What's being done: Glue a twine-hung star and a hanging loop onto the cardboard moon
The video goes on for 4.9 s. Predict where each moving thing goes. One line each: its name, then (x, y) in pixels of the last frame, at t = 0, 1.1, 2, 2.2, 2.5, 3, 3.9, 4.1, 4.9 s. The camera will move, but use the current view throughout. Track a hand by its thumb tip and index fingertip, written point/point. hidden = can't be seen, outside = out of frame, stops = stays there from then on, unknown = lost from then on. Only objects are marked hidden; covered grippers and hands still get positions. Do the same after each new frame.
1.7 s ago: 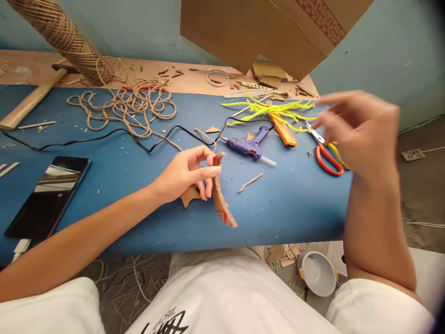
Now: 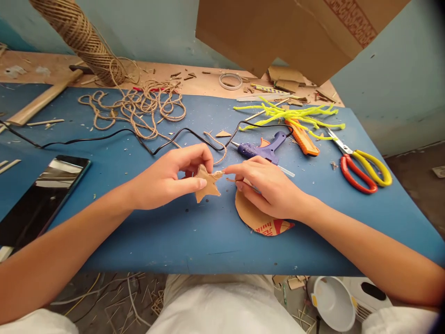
twine-covered cardboard moon: (250, 212) (251, 210) (247, 181) (248, 185) (254, 182) (244, 185) (223, 226) stops
twine-covered cardboard star: (207, 185) (222, 214) (214, 217) (215, 220) (215, 223) (215, 229) (219, 209) (233, 198) (228, 201)
short piece of twine: (217, 173) (230, 207) (222, 225) (225, 227) (226, 224) (228, 227) (230, 201) (224, 183) (225, 172)
left hand: (210, 183)/(207, 176) (228, 211)/(216, 215) (208, 223)/(195, 229) (210, 225)/(197, 230) (209, 226)/(193, 229) (211, 228)/(192, 231) (220, 206)/(201, 207) (229, 196)/(218, 200) (225, 185)/(206, 183)
right hand: (241, 180)/(224, 175) (265, 188)/(242, 183) (239, 190)/(237, 172) (240, 191)/(242, 178) (252, 167)/(240, 162) (258, 174)/(255, 167) (231, 199)/(237, 190) (235, 196)/(238, 195) (223, 207)/(233, 203)

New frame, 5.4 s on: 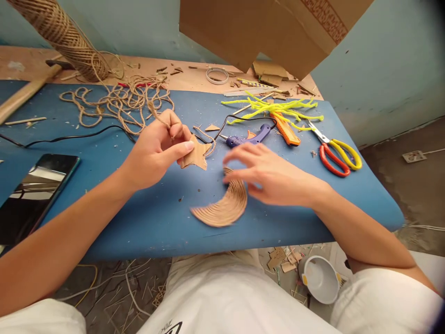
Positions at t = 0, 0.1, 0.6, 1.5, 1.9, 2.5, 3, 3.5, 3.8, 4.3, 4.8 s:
twine-covered cardboard moon: (228, 208) (244, 194) (240, 179) (249, 182) (255, 186) (236, 186) (229, 189) (220, 197) (215, 188) (217, 193) (203, 195)
twine-covered cardboard star: (196, 154) (198, 156) (197, 166) (205, 176) (206, 184) (205, 188) (210, 186) (223, 179) (233, 161) (243, 177) (243, 186)
short piece of twine: (162, 122) (167, 122) (178, 133) (192, 169) (183, 176) (202, 182) (206, 182) (216, 178) (225, 162) (233, 170) (231, 173)
left hand: (202, 143)/(171, 138) (202, 148)/(174, 142) (199, 161)/(176, 153) (205, 186)/(189, 169) (206, 171)/(180, 161) (205, 198)/(192, 176) (208, 181)/(186, 170) (225, 176)/(195, 162) (223, 192)/(201, 171) (226, 214)/(227, 164) (207, 214)/(227, 166)
right hand: (244, 180)/(225, 181) (246, 161)/(229, 161) (227, 186)/(243, 175) (237, 176)/(245, 168) (243, 175)/(243, 169) (239, 179)/(228, 151) (231, 176)/(230, 156) (233, 188)/(215, 169) (240, 174)/(233, 163) (250, 183)/(241, 172) (256, 185)/(235, 180)

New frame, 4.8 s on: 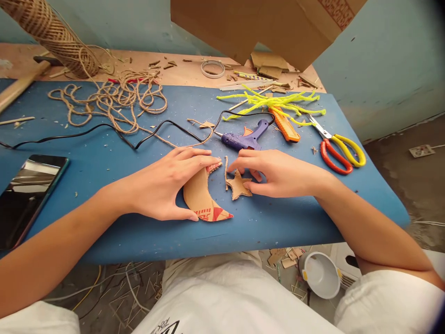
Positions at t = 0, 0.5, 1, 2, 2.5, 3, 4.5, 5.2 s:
twine-covered cardboard moon: (197, 196) (199, 196) (201, 201) (205, 198) (201, 201) (196, 208) (188, 167) (188, 167)
twine-covered cardboard star: (238, 186) (237, 190) (235, 191) (235, 191) (235, 191) (235, 191) (232, 194) (229, 199)
short piece of twine: (226, 173) (225, 173) (224, 175) (221, 185) (220, 183) (212, 196) (223, 199) (220, 205)
purple hot glue gun: (243, 141) (243, 141) (243, 141) (269, 113) (277, 129) (276, 143) (253, 161) (249, 159)
left hand: (202, 215)/(222, 165) (202, 215)/(224, 167) (214, 171)/(225, 169) (222, 208)/(215, 185) (217, 197)/(222, 183) (211, 212)/(217, 193) (216, 198)/(215, 192) (214, 204)/(210, 203)
right hand: (252, 184)/(230, 179) (239, 183)/(229, 177) (264, 133)/(274, 143) (266, 143)/(262, 125) (268, 148)/(267, 140) (266, 160)/(264, 152) (272, 164)/(249, 154) (262, 160)/(250, 156)

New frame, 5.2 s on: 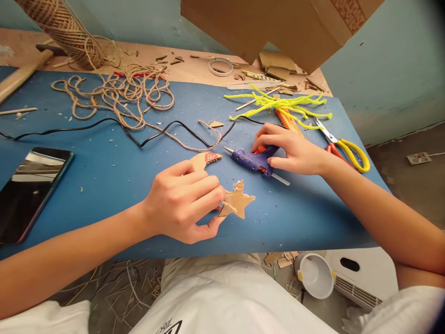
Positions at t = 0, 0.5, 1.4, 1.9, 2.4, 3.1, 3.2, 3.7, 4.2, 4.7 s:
twine-covered cardboard star: (237, 200) (225, 188) (228, 208) (233, 216) (239, 206) (224, 213) (223, 200) (220, 192) (224, 180) (220, 176)
short piece of twine: (228, 206) (217, 187) (224, 207) (228, 219) (233, 223) hidden hidden hidden hidden hidden
purple hot glue gun: (255, 161) (259, 163) (258, 159) (258, 159) (258, 159) (258, 159) (258, 159) (258, 159) (258, 159) (264, 166)
left hand: (222, 205)/(218, 204) (216, 194)/(210, 187) (212, 205)/(214, 208) (212, 213)/(217, 216) (220, 207)/(222, 212) (227, 219)/(218, 203) (230, 209)/(213, 200) (230, 203)/(211, 197) (226, 190)/(225, 164) (221, 180)/(209, 169)
right hand: (268, 162)/(256, 157) (278, 163)/(256, 158) (232, 192)/(234, 195) (266, 154)/(265, 163) (269, 190)/(270, 174) (236, 202)/(236, 205) (237, 190)/(240, 189) (234, 185)/(239, 193) (374, 81)/(367, 75) (279, 157)/(250, 159)

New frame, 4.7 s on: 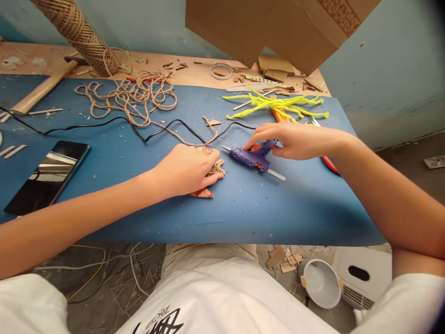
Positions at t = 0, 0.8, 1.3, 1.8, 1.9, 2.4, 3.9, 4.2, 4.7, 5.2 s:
purple hot glue gun: (252, 157) (289, 138) (256, 133) (246, 145) (245, 145) (242, 150) (239, 152) stops
left hand: (217, 173)/(206, 163) (204, 166)/(191, 175) (193, 164)/(178, 158) (205, 184)/(197, 175) (204, 183)/(200, 176) (205, 188)/(202, 177) (206, 183)/(199, 180) stops
right hand: (272, 153)/(245, 154) (266, 151)/(273, 143) (246, 151)/(257, 146) (245, 161)/(252, 159) (245, 161)/(252, 160) (250, 166)/(248, 165) (247, 165)/(254, 164) (246, 164)/(255, 164) (244, 163)/(257, 164) (242, 163)/(258, 164)

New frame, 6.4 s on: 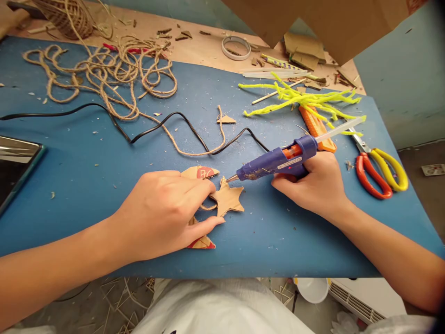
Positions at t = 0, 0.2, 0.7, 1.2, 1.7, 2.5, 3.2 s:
twine-covered cardboard moon: (192, 221) (192, 221) (192, 221) (192, 221) (192, 221) (183, 216) (175, 229)
purple hot glue gun: (280, 161) (280, 161) (279, 161) (278, 162) (280, 168) (287, 162) (295, 189)
left hand: (217, 211)/(208, 199) (218, 209)/(206, 200) (217, 209)/(207, 198) (216, 210)/(205, 200) (215, 210)/(205, 200) (199, 217)/(192, 206) (202, 186)/(185, 204)
right hand: (282, 175)/(295, 180) (281, 175)/(291, 178) (281, 173)/(295, 180) (281, 174)/(292, 180) (277, 177)/(279, 179) (300, 178)/(276, 153) (276, 178)/(277, 185)

